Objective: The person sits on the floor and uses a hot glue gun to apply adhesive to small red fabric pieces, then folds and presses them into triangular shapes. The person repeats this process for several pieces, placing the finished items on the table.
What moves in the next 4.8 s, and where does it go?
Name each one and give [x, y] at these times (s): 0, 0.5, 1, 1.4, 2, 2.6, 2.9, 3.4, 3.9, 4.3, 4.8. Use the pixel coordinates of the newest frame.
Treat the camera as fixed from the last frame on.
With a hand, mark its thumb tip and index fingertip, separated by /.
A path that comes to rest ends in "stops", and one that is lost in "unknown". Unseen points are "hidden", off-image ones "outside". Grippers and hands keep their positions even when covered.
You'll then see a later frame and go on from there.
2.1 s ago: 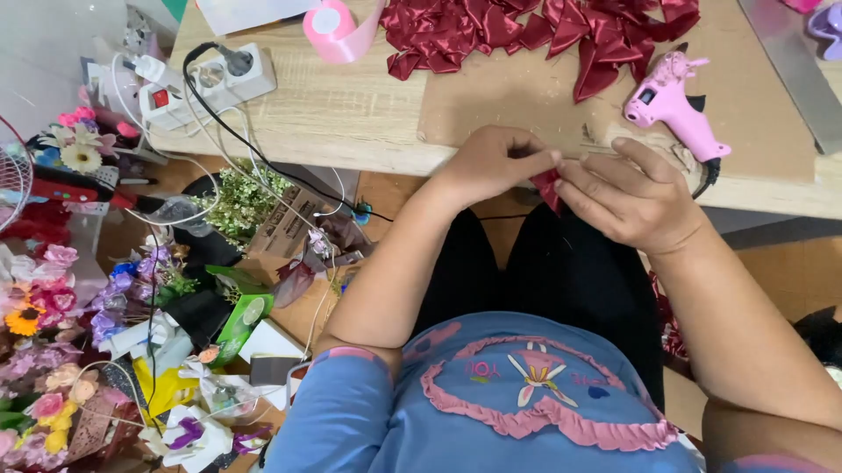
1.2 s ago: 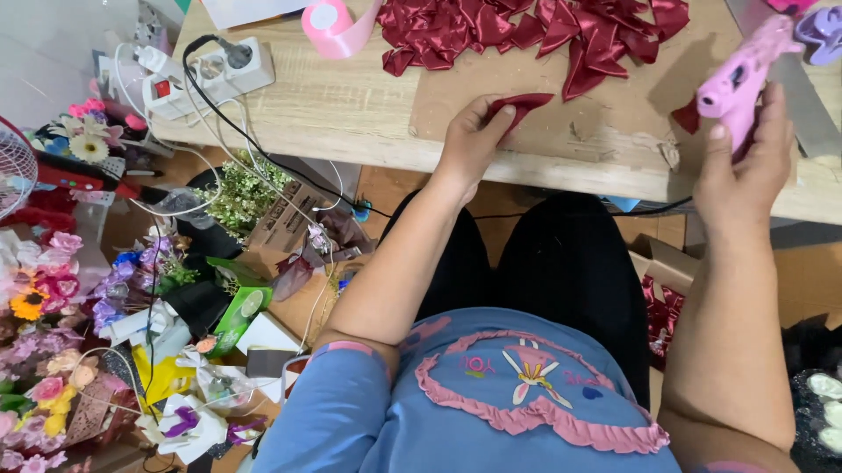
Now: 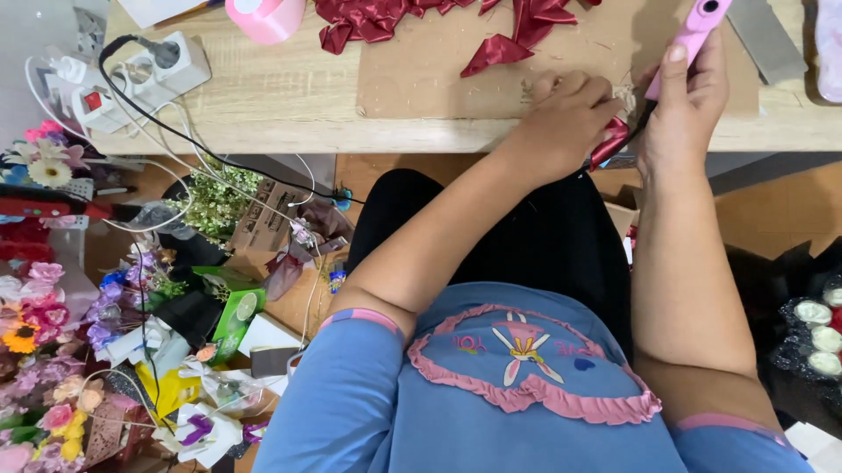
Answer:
pink hot glue gun: [697, 26] [742, 39] [568, 151] [537, 166] [536, 176] [535, 174] [537, 172] [538, 174] [527, 189] [525, 188] [521, 192]
red satin fabric piece: [609, 142] [526, 96] [446, 120] [447, 143] [447, 150] [440, 149] [444, 148] [447, 152] [437, 147] stops
left hand: [605, 132]/[620, 106] [517, 100]/[519, 93] [451, 117]/[448, 91] [452, 125]/[452, 107] [457, 131]/[437, 111] [453, 132]/[433, 109] [456, 133]/[436, 110] [460, 137]/[440, 114] [442, 131]/[423, 109] stops
right hand: [678, 42]/[693, 6] [678, 55]/[708, 46] [530, 168]/[542, 194] [507, 185]/[513, 185] [510, 187]/[528, 195] [508, 184]/[528, 180] [511, 182]/[536, 188] [510, 183]/[526, 176] [506, 192]/[525, 200] [507, 193]/[525, 199] [508, 194]/[536, 212]

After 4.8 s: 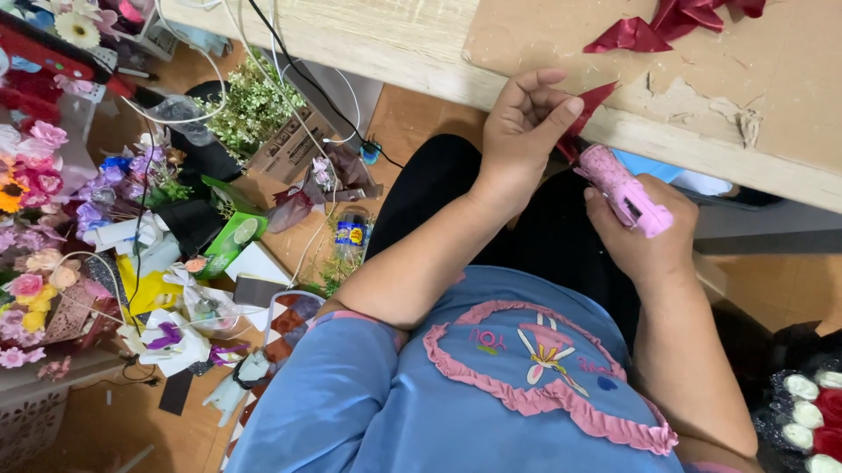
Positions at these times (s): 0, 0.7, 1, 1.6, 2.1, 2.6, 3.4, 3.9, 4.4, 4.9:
pink hot glue gun: [621, 189] [790, 62] [803, 75] stops
red satin fabric piece: [584, 116] [572, 112] [598, 126] [619, 137] [641, 139] [647, 143] [639, 146] [633, 148] [634, 164] [646, 194]
left hand: [576, 106]/[562, 75] [562, 97]/[549, 71] [585, 108]/[579, 85] [611, 140]/[603, 106] [622, 165]/[610, 114] [631, 175]/[624, 128] [633, 179]/[616, 122] [627, 180]/[614, 118] [626, 178]/[624, 132] [641, 188]/[648, 150]
right hand: [598, 188]/[624, 215] [768, 109]/outside [619, 176]/[634, 182] [644, 172]/[632, 182] [651, 170]/[657, 170] [651, 167]/[677, 174] [650, 172]/[704, 149] [640, 180]/[704, 139] [712, 188]/[701, 136] [674, 164]/[684, 166]

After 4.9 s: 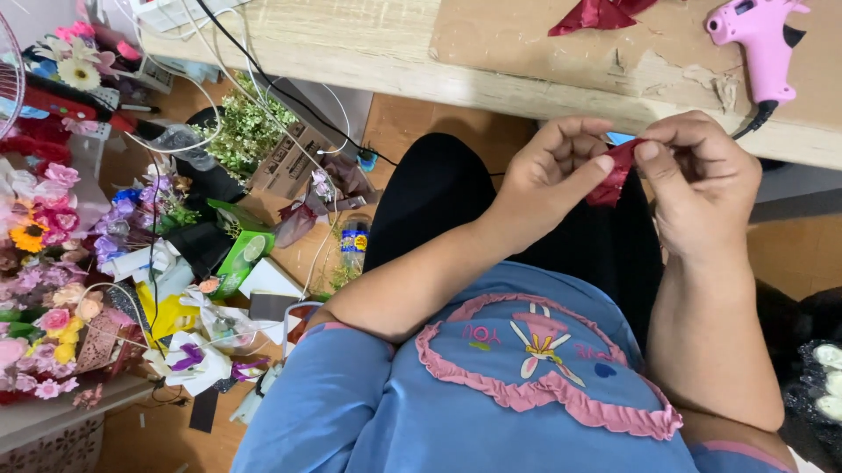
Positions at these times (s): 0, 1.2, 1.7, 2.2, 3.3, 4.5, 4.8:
red satin fabric piece: [614, 171] [582, 166] [614, 146] [612, 149] [608, 140] hidden hidden
left hand: [606, 165]/[608, 127] [600, 168]/[593, 104] [588, 163]/[597, 113] [591, 164]/[584, 105] [579, 145]/[566, 98] outside [586, 7]/outside
right hand: [640, 138]/[651, 139] [641, 167]/[657, 132] [637, 159]/[682, 121] [623, 165]/[673, 122] [645, 171]/[669, 125] [647, 145]/[659, 140] [726, 96]/[751, 85]

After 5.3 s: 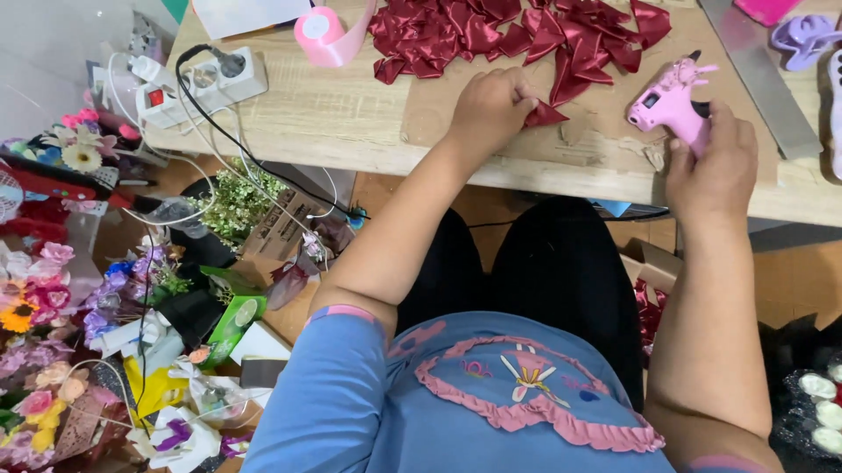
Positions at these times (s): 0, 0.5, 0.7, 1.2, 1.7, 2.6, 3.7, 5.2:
pink hot glue gun: [674, 102] [764, 138] [729, 160] [594, 207] [576, 218] [564, 222] [551, 238] [543, 237]
red satin fabric piece: [542, 116] [547, 116] [549, 105] [530, 163] [524, 163] [516, 167] [497, 165] [509, 166]
left hand: [530, 99]/[529, 110] [544, 117]/[535, 116] [545, 110]/[545, 107] [527, 147]/[539, 137] [516, 156]/[519, 137] [514, 163]/[518, 144] [490, 154]/[483, 130] [499, 158]/[491, 133]
right hand: [684, 143]/[715, 103] [709, 171]/[740, 144] [664, 195]/[688, 159] [566, 237]/[564, 211] [550, 243]/[550, 241] [540, 241]/[547, 256] [527, 259]/[538, 263] [519, 254]/[541, 265]

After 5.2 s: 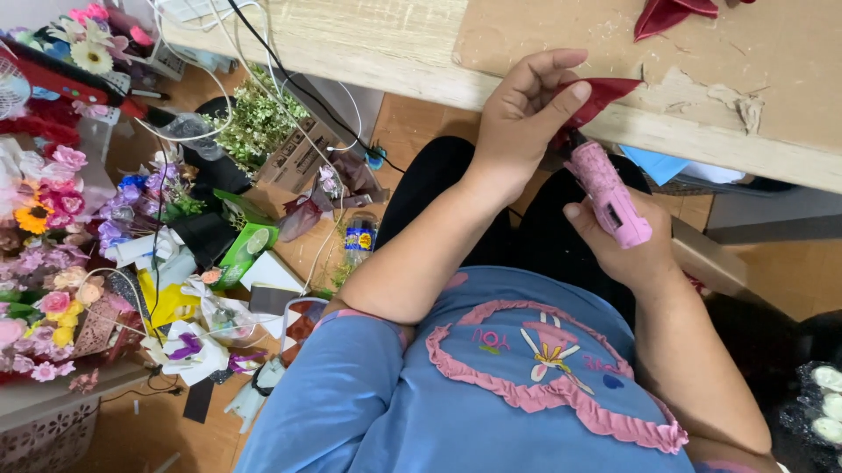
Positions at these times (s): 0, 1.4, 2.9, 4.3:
pink hot glue gun: [605, 192] [616, 202] [790, 92] [790, 92]
red satin fabric piece: [596, 100] [596, 113] [629, 160] [615, 177]
left hand: [583, 90]/[579, 58] [585, 103]/[583, 70] [626, 146]/[633, 117] [636, 160]/[637, 172]
right hand: [573, 209]/[595, 223] [576, 208]/[603, 227] [680, 149]/[683, 135] [630, 180]/[642, 164]

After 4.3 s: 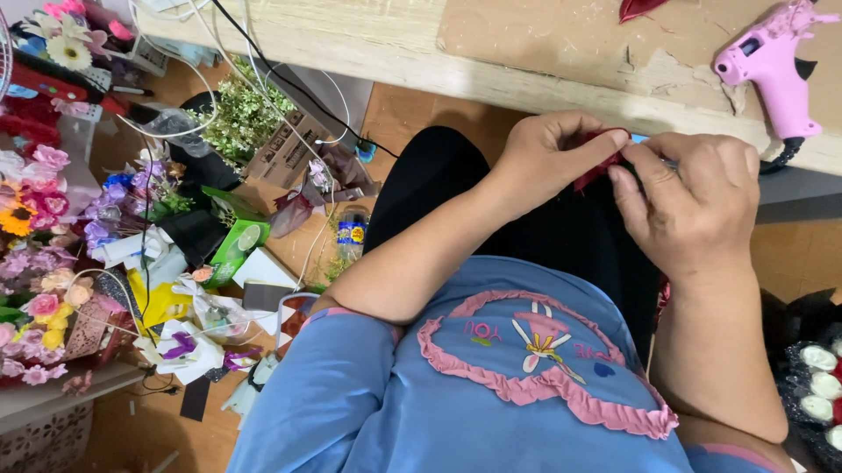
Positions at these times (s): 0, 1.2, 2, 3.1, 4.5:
red satin fabric piece: [600, 158] [618, 154] [618, 155] [618, 126] [617, 135]
left hand: [620, 139]/[622, 151] [611, 144]/[621, 137] [615, 143]/[622, 138] [613, 127]/[612, 143] [619, 163]/[616, 105]
right hand: [615, 160]/[627, 143] [641, 161]/[679, 121] [638, 154]/[646, 151] [613, 165]/[618, 165] [637, 151]/[682, 133]

